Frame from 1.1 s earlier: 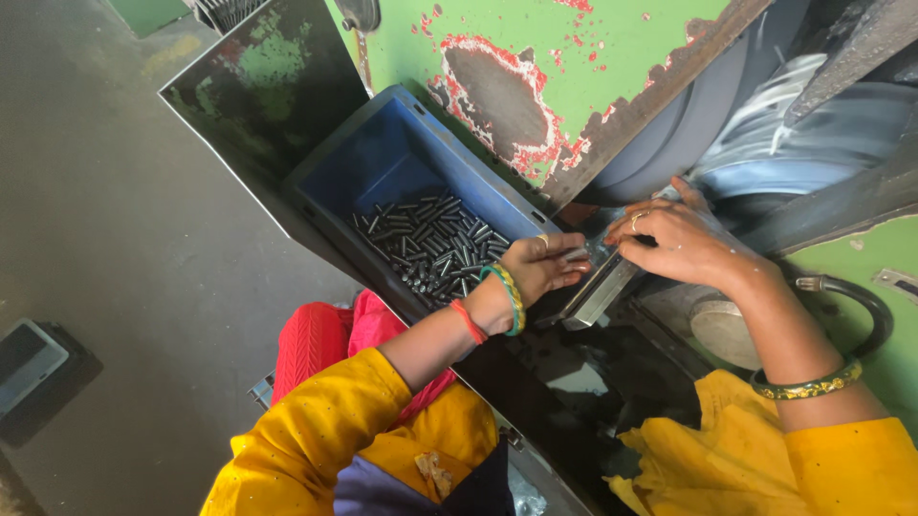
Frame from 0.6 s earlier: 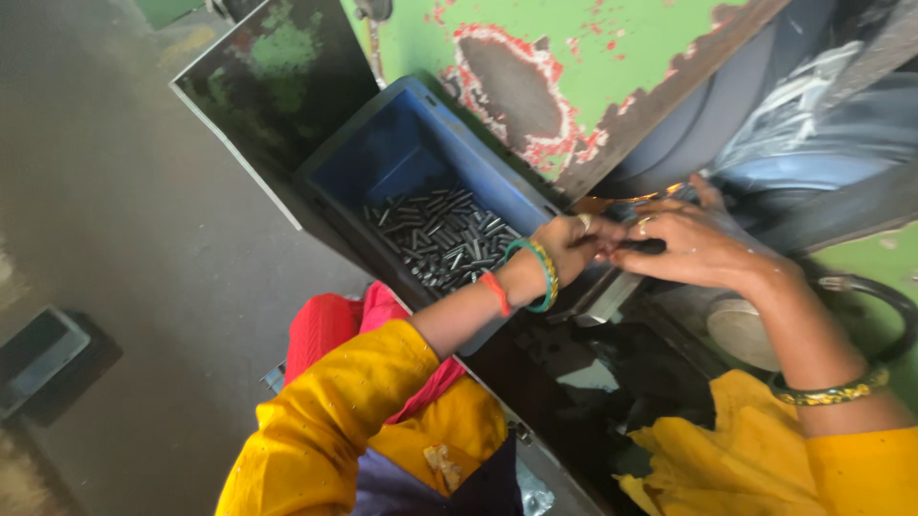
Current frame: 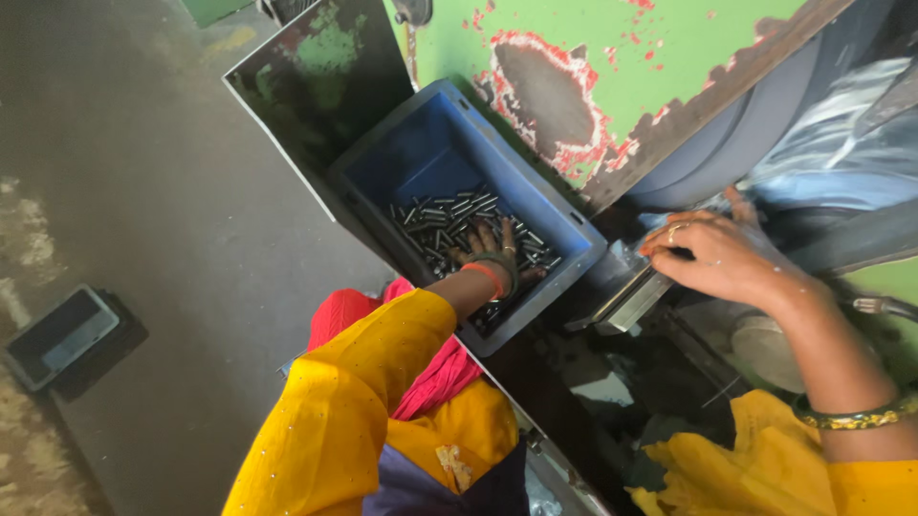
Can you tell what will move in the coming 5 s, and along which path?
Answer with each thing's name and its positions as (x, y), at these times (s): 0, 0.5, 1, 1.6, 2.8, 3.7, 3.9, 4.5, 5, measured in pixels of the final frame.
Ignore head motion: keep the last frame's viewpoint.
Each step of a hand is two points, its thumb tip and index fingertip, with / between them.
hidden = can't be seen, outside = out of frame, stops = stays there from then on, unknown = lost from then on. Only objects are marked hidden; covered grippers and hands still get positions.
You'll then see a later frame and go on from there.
handful of small steel pins: hidden hidden hidden (513, 230) (618, 275) (618, 273) (621, 272) (623, 265) (635, 263)
left hand: (543, 273)/(503, 219) (526, 267)/(498, 227) (523, 261)/(502, 235) (532, 234)/(524, 238) (623, 268)/(641, 257) (620, 278)/(628, 261) (628, 271)/(628, 261) (616, 272)/(633, 245) (629, 260)/(637, 222)
right hand: (657, 262)/(649, 258) (658, 265)/(649, 259) (656, 267)/(645, 259) (660, 260)/(654, 256) (650, 280)/(651, 261) (666, 256)/(656, 250) (673, 243)/(657, 243) (652, 272)/(650, 256) (642, 277)/(644, 256)

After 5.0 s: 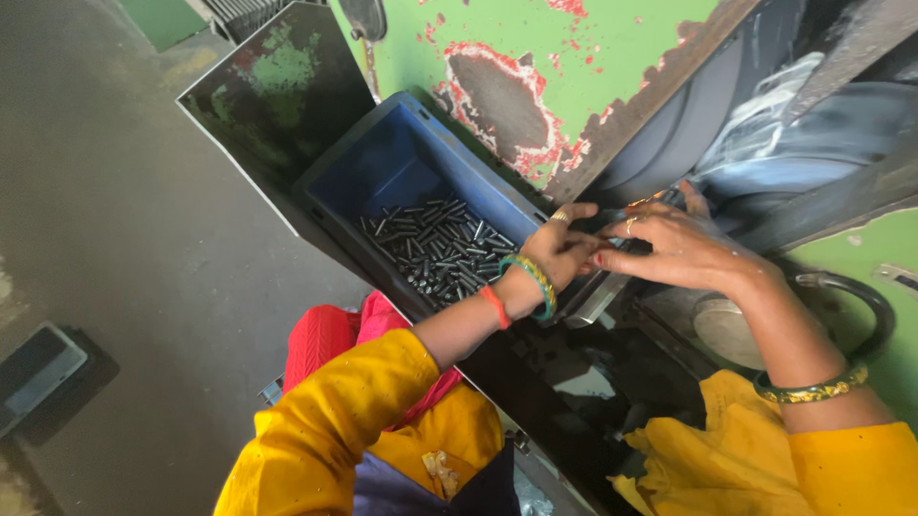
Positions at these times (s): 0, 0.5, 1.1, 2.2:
left hand: (592, 248)/(598, 211) (457, 304)/(437, 275) (445, 279)/(441, 255) (462, 206)/(472, 213)
right hand: (605, 263)/(607, 243) (615, 244)/(614, 232) stops

